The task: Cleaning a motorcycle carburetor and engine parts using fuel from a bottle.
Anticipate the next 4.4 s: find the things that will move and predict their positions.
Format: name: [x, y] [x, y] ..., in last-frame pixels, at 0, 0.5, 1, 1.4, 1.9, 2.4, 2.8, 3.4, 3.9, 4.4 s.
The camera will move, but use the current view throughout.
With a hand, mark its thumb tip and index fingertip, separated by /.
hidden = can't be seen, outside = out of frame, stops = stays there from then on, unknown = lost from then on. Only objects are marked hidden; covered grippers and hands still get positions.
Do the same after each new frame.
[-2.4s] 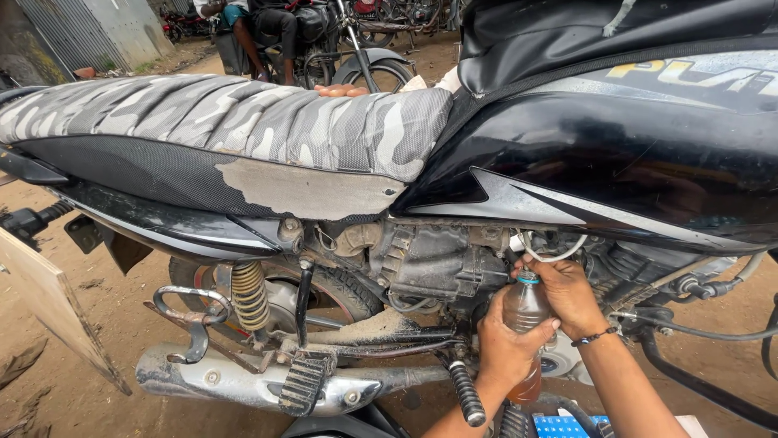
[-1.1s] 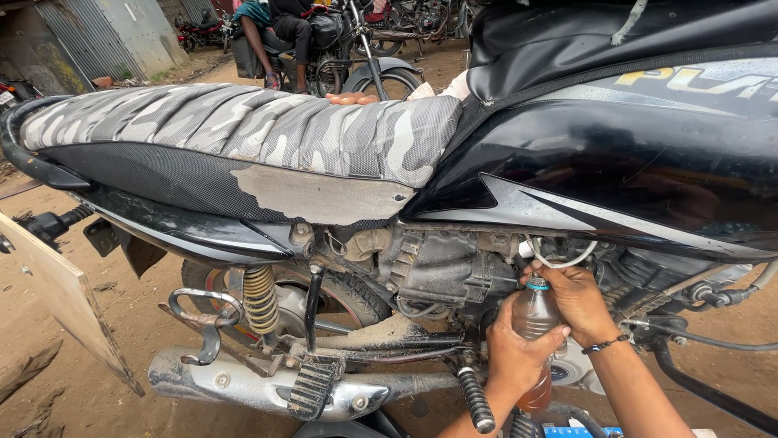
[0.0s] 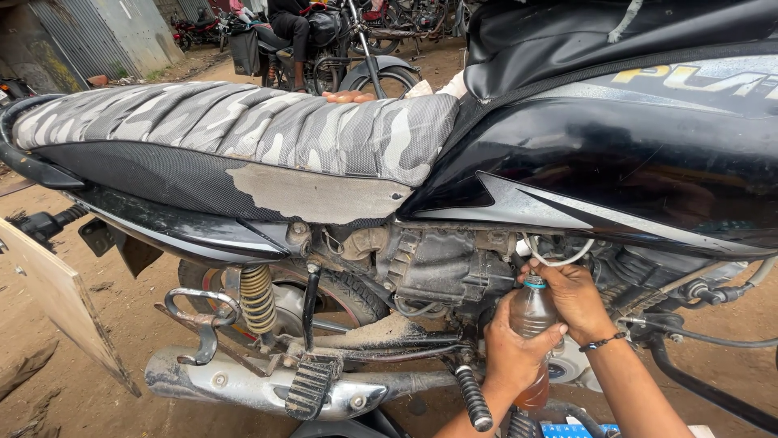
left hand: [564, 327]/[532, 293] [563, 327]/[533, 294] [568, 329]/[538, 296] [570, 330]/[541, 298] [578, 331]/[548, 296] [575, 331]/[546, 297] [574, 332]/[543, 299] stops

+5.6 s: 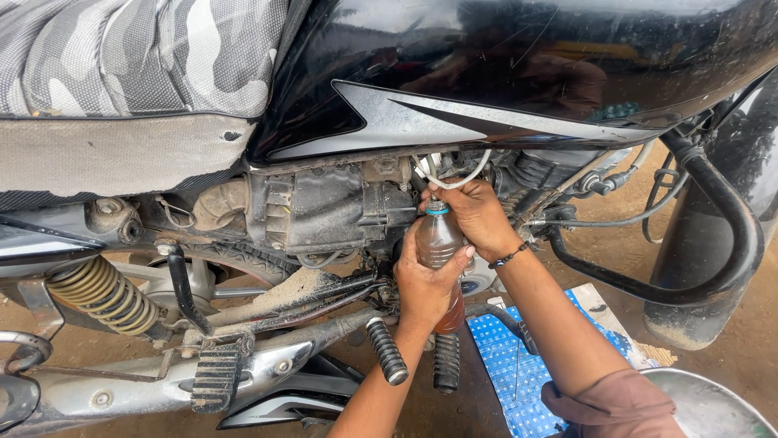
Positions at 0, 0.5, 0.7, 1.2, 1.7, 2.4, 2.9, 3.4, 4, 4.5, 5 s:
right hand: [434, 185]/[425, 192] [434, 184]/[425, 194] [434, 185]/[424, 194] [436, 180]/[425, 194] [441, 175]/[430, 194] [444, 174]/[433, 189] [449, 170]/[437, 182] [442, 176]/[429, 187] [441, 181]/[429, 189] stops

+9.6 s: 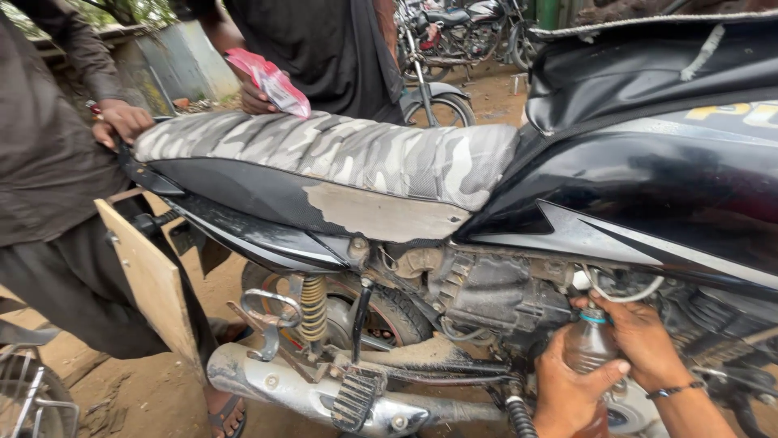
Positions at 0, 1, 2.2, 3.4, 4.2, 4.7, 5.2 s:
right hand: [599, 296]/[582, 304] [599, 288]/[581, 297] [607, 297]/[591, 304] [617, 292]/[596, 304] [611, 293]/[591, 305] [609, 294]/[592, 302] [605, 297]/[589, 301]

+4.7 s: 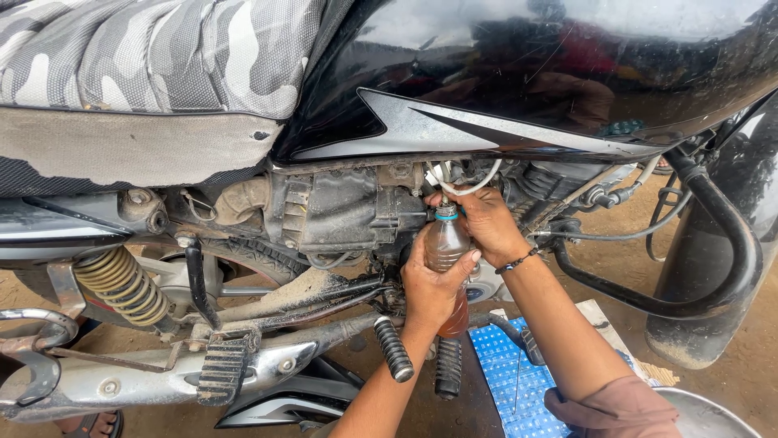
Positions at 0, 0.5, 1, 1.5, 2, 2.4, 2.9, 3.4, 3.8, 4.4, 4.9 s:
left hand: [477, 254]/[448, 224] [476, 254]/[444, 224] [476, 256]/[455, 230] [467, 258]/[457, 223] [476, 258]/[451, 227] [475, 262]/[446, 233] [479, 263]/[449, 234] [472, 265]/[443, 234] [468, 264]/[439, 235] stops
right hand: [448, 186]/[435, 197] [446, 189]/[433, 196] [460, 189]/[446, 200] [456, 196]/[443, 208] [444, 203]/[433, 202] [447, 196]/[432, 203] stops

